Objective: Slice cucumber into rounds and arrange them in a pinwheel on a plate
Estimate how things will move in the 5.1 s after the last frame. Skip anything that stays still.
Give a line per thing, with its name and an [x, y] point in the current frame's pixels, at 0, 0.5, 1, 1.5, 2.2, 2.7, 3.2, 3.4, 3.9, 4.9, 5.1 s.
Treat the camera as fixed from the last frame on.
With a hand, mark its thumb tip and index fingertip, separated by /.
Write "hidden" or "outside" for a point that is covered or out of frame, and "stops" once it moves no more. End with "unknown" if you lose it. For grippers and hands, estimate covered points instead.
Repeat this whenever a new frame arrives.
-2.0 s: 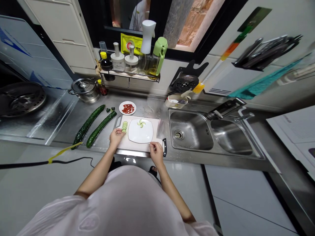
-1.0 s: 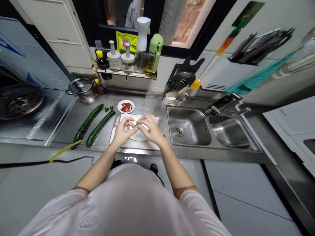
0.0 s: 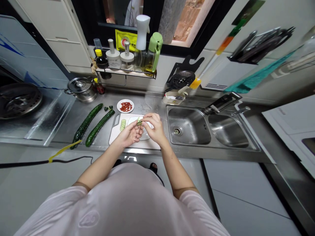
thin cucumber slice: [139, 123] [138, 121] [139, 119] [140, 119] [141, 122] [146, 127] stops
left hand: [138, 120]/[142, 129] [140, 123]/[139, 124] [142, 123]/[140, 122] [142, 124]/[141, 122] [144, 124]/[142, 123] [146, 127]/[145, 127] [145, 128]/[144, 128] [145, 127]/[144, 127] [145, 127]/[145, 126] stops
right hand: [144, 122]/[140, 121] [144, 123]/[141, 122] [144, 123]/[141, 122] [145, 123]/[143, 123] [145, 124]/[145, 126] [149, 127]/[148, 129] [150, 129]/[149, 130] stops

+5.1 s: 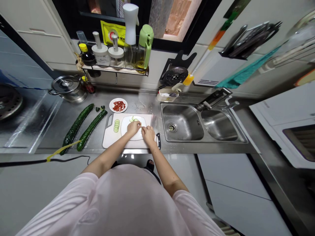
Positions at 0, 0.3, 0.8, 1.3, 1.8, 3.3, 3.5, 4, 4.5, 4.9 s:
left hand: [141, 126]/[141, 125] [141, 126]/[141, 125] [141, 126]/[141, 125] [141, 126]/[141, 125] [141, 126]/[141, 125] [141, 126]/[141, 125] [141, 126]/[141, 125] [140, 127]/[140, 126] [133, 138]/[133, 136] [116, 132]/[115, 130]
right hand: [143, 130]/[142, 129] [143, 130]/[142, 129] [143, 130]/[142, 129] [143, 129]/[142, 128] [142, 130]/[142, 129] [142, 130]/[143, 129] [142, 130]/[143, 129] [144, 130]/[144, 128] [140, 137]/[140, 135] [141, 139]/[141, 137]

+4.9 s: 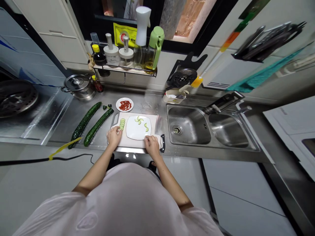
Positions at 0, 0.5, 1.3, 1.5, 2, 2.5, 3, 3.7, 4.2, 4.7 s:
thin cucumber slice: [122, 128] [122, 128] [121, 127] [125, 124] [132, 125] [134, 125] [135, 125] [134, 125] stops
left hand: [121, 130]/[120, 128] [121, 129]/[119, 129] [123, 126]/[120, 128] [125, 124]/[122, 125] [130, 125]/[128, 126] [133, 126]/[130, 126] [130, 120]/[140, 130] [135, 127]/[132, 129] [135, 127]/[130, 126] [135, 126]/[129, 119]
right hand: [146, 139]/[145, 137] [147, 140]/[146, 138] [147, 139]/[146, 137] [146, 137]/[145, 136] [143, 125]/[142, 123] [135, 124]/[135, 122] [137, 121]/[138, 124] [139, 123]/[139, 125] stops

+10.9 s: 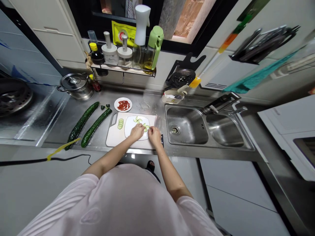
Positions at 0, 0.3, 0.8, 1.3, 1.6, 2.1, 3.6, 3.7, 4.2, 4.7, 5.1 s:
thin cucumber slice: [120, 127] [120, 127] [120, 127] [120, 127] [120, 127] [120, 127] [120, 127] [119, 127] [121, 123] [131, 123] [134, 125]
left hand: [143, 130]/[146, 129] [143, 129]/[146, 129] [143, 130]/[145, 128] [142, 130]/[145, 128] [140, 132]/[143, 130] [134, 137]/[136, 136] [119, 128]/[118, 126] [119, 128]/[118, 127] [121, 125]/[119, 124] [130, 122]/[129, 120] [134, 123]/[133, 120]
right hand: [150, 130]/[149, 129] [151, 131]/[150, 130] [152, 133]/[150, 132] [153, 134]/[151, 133] [152, 135]/[150, 134] [148, 139]/[146, 139] [148, 140]/[146, 139] [148, 140]/[146, 139] [148, 137]/[146, 136] [139, 122]/[137, 119] [136, 121]/[134, 122]

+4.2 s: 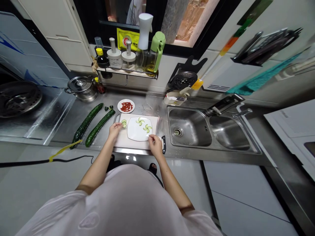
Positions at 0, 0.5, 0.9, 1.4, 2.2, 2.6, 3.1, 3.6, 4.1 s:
thin cucumber slice: [124, 124] [134, 123] [137, 125] [138, 122] [139, 122] [140, 123] [141, 128] [140, 135] [139, 134]
left hand: [124, 125]/[122, 124] [133, 122]/[132, 120] [137, 123]/[136, 121] [132, 120]/[139, 130] [137, 119]/[136, 120] [139, 118]/[137, 119] [140, 125]/[139, 124] [138, 131]/[139, 130] [138, 132]/[139, 131]
right hand: [150, 138]/[149, 137] [142, 122]/[140, 119] [139, 121]/[137, 122] [142, 120]/[140, 121] [143, 122]/[142, 124] [144, 123]/[143, 125] [144, 131]/[142, 131] [143, 136]/[142, 138] [141, 137]/[140, 136]

